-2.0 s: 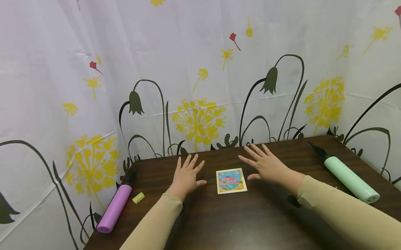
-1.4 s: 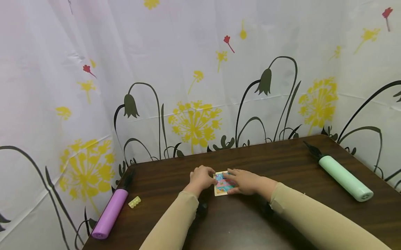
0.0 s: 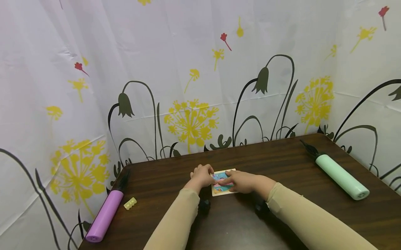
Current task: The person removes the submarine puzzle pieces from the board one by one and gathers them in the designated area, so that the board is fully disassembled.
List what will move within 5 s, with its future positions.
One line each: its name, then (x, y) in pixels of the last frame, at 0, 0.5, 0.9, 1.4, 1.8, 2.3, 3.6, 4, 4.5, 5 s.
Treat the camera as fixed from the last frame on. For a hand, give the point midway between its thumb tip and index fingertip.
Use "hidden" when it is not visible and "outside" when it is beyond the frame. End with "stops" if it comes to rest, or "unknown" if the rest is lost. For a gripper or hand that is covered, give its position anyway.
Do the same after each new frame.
light blue corner puzzle piece: (216, 177) (216, 176) (216, 176) (215, 174) (207, 172) (170, 182) (166, 187) stops
left hand: (207, 177) (208, 176) (208, 175) (206, 174) (197, 168) (162, 177) (208, 175) (210, 175) (212, 176) (214, 176)

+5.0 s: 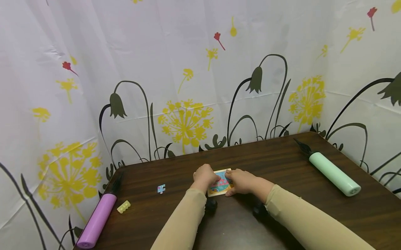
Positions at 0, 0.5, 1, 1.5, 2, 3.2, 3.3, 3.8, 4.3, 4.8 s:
turquoise edge puzzle piece: (219, 175) (219, 174) (217, 173) (218, 174) (201, 170) hidden hidden (181, 183) stops
left hand: (209, 177) (208, 175) (207, 174) (207, 174) (189, 170) (182, 174) (191, 173) (215, 176) stops

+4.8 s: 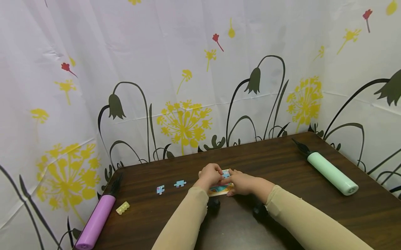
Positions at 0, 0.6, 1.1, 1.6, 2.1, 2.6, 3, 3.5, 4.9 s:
blue corner puzzle piece: (226, 174) (200, 171) (197, 179) hidden hidden hidden hidden (195, 178) (195, 178)
pale pink edge puzzle piece: (212, 184) (212, 184) (212, 184) (212, 184) (212, 184) (211, 184) (210, 183) (195, 176) (160, 204)
left hand: (214, 176) (190, 172) (186, 179) (200, 178) (202, 182) (201, 182) (201, 179) (183, 173) (155, 189)

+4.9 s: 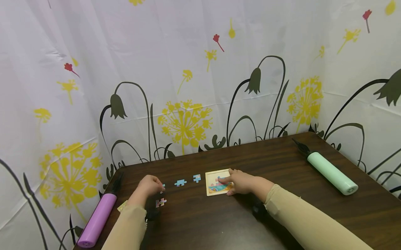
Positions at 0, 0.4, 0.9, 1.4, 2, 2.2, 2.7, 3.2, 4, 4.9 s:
pink four-tab puzzle piece: (218, 183) (218, 183) (218, 183) (220, 182) (220, 182) (220, 182) (220, 181) (219, 179) (191, 187) (190, 189)
left hand: (156, 188) (197, 181) (209, 183) (209, 183) (209, 183) (209, 182) (210, 182) (209, 180) (180, 180) (179, 190)

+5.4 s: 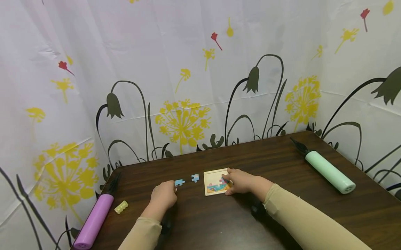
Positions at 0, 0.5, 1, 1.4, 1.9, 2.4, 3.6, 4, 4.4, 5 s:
left hand: (167, 192) (166, 192) (172, 192) (185, 182) (211, 182) (211, 183) (214, 180) stops

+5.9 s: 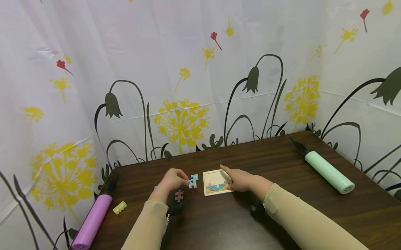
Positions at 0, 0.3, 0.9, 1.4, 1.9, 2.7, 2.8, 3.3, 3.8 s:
blue, pink and yellow edge puzzle piece: (192, 184) (194, 192) stops
orange and blue corner puzzle piece: (210, 188) (210, 188) (210, 188) (210, 188) (210, 189) (210, 188) (210, 188) (205, 188) (165, 206)
left hand: (181, 181) (183, 189) (198, 186) (201, 189) (200, 189) (200, 188) (200, 187) (195, 184) (155, 202)
right hand: (215, 176) (215, 176) (215, 176) (214, 180) (216, 189) (213, 197) stops

